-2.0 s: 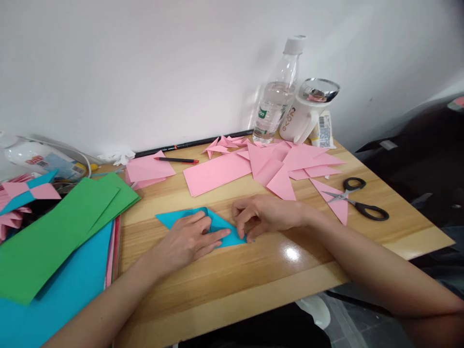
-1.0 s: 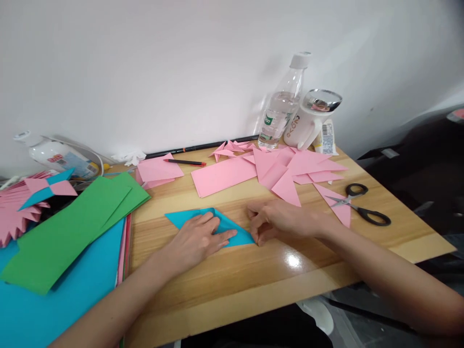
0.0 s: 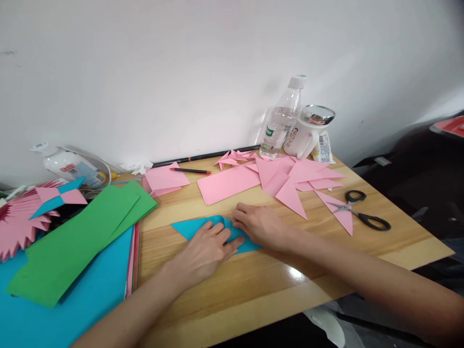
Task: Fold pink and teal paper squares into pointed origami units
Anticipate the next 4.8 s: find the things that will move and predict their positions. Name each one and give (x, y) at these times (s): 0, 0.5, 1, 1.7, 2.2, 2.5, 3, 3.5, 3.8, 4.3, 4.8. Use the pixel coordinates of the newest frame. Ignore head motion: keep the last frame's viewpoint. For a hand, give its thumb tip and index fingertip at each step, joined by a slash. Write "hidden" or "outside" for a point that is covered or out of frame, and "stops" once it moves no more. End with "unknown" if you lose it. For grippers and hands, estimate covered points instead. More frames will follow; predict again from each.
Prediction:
teal folded paper unit: (220, 229) (218, 229) (222, 228) (219, 235) (297, 163) (291, 174) (298, 178) stops
pink paper sheet: (228, 183) (228, 183) (228, 183) (228, 183) (228, 183) (228, 183) (224, 184) (218, 183) (218, 176) (196, 269) (229, 246)
left hand: (255, 246)/(262, 240) (255, 245)/(261, 240) (252, 245)/(259, 237) (246, 234)/(247, 220) (228, 209)/(232, 190) (228, 212)/(232, 199) (221, 210)/(221, 189) (218, 209)/(210, 183) (212, 205)/(202, 182) (219, 199)/(234, 203) (231, 210)/(239, 201)
right hand: (254, 221)/(259, 225) (242, 211)/(244, 216) (268, 231)/(271, 237) (266, 246)/(262, 234) (342, 184)/(340, 178) (324, 180)/(322, 172) (256, 192)/(251, 191) (255, 189)/(251, 189) (253, 185)/(252, 191) (251, 278)/(247, 281) (258, 266)/(260, 273)

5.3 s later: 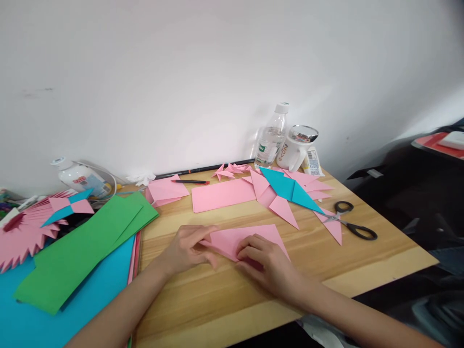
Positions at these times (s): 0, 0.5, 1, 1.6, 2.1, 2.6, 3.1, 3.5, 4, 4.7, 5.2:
left hand: (240, 267)/(242, 231) (241, 249)/(239, 216) (243, 258)/(247, 247) (248, 263)/(244, 242) (247, 266)/(243, 246) (246, 270)/(244, 246) (245, 268)/(245, 244) (243, 270)/(246, 246) (246, 266)/(245, 244) (248, 264)/(246, 244) (250, 265)/(245, 245)
right hand: (258, 261)/(257, 263) (239, 241)/(243, 242) (242, 231)/(242, 234) (250, 235)/(245, 237) (256, 238)/(250, 243) (256, 240)/(251, 245) (257, 240)/(248, 242) (257, 238)/(250, 243) (256, 239)/(249, 243) (257, 239)/(251, 244) (257, 239)/(256, 246)

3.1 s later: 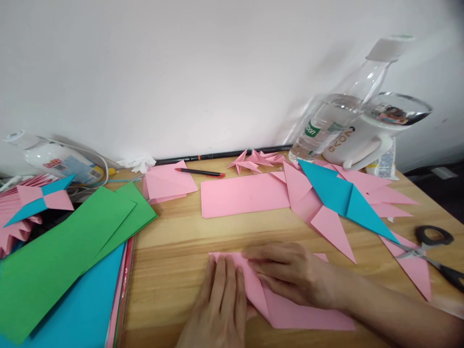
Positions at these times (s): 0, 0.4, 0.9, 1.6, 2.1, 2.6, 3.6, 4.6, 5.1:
left hand: (261, 305)/(262, 270) (258, 304)/(262, 272) (263, 304)/(262, 269) (266, 303)/(263, 268) (268, 301)/(262, 269) (270, 306)/(264, 276) (269, 308)/(264, 275) outside/(267, 275) outside/(276, 299)
right hand: (283, 277)/(269, 276) (284, 274)/(271, 277) (283, 276)/(271, 278) (283, 274)/(273, 277) (282, 271)/(279, 277) (283, 270)/(289, 277) (283, 273)/(288, 277) (279, 272)/(285, 277) (265, 291)/(268, 299)

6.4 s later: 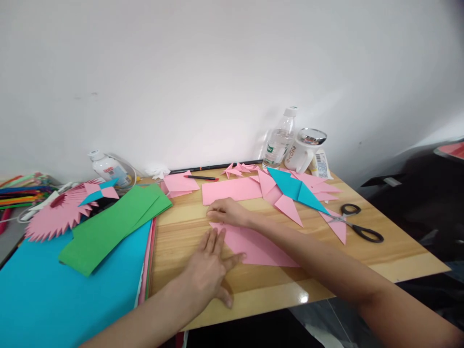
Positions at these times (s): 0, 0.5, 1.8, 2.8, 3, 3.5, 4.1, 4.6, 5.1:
pink paper sheet: (254, 246) (240, 236) (236, 230) stops
left hand: (249, 317)/(261, 255) (250, 268)/(245, 258) (251, 232)/(247, 221) (248, 238)/(262, 238) (250, 240)/(262, 241) (252, 239)/(260, 239) (256, 234)/(257, 239) (262, 242)/(247, 244) (262, 242)/(248, 244)
right hand: (230, 215)/(230, 219) (304, 234)/(289, 228) (278, 220)/(267, 212) (276, 235)/(265, 230) (277, 237)/(264, 228) (276, 239)/(262, 231) (277, 241)/(261, 232) (278, 242)/(263, 233) (278, 242)/(264, 235)

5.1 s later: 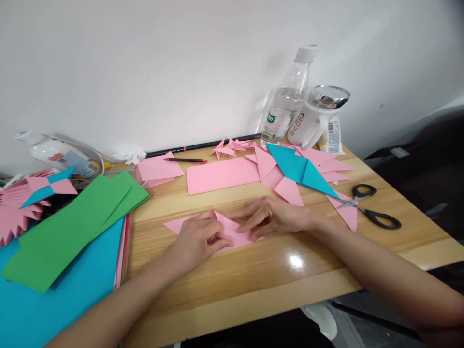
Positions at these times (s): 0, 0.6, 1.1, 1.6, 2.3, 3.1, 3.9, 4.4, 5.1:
left hand: (252, 240)/(236, 244) (253, 241)/(236, 244) (253, 241)/(243, 238) (253, 242)/(257, 234) (254, 243)/(254, 239) (254, 241)/(255, 235) (248, 242)/(254, 234) (249, 240)/(256, 231) (251, 240)/(262, 230)
right hand: (272, 240)/(255, 234) (272, 241)/(257, 237) (274, 241)/(256, 235) (276, 238)/(268, 236) (276, 239)/(269, 236) (272, 233)/(269, 235) (271, 236)/(254, 225) (288, 246)/(274, 239) (265, 223)/(261, 228)

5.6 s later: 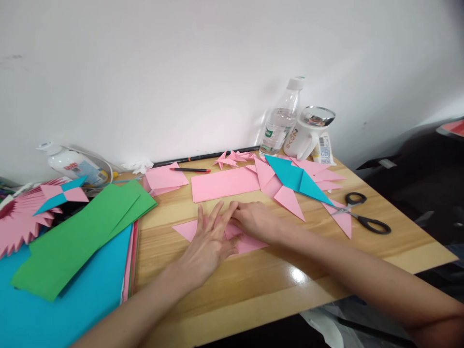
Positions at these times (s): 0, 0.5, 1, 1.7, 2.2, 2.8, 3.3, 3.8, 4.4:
pink paper sheet: (227, 235) (224, 236) (222, 235) (258, 168) (284, 169) stops
stack of pink paper sheets: (225, 184) (225, 184) (225, 184) (225, 184) (219, 186) (212, 189) stops
left hand: (255, 246)/(265, 236) (252, 245)/(262, 239) (249, 244)/(255, 219) (211, 200)/(205, 181) (216, 210)/(223, 200) (201, 220)/(217, 205) (202, 216)/(217, 199) (205, 211)/(217, 196) (203, 212)/(217, 192)

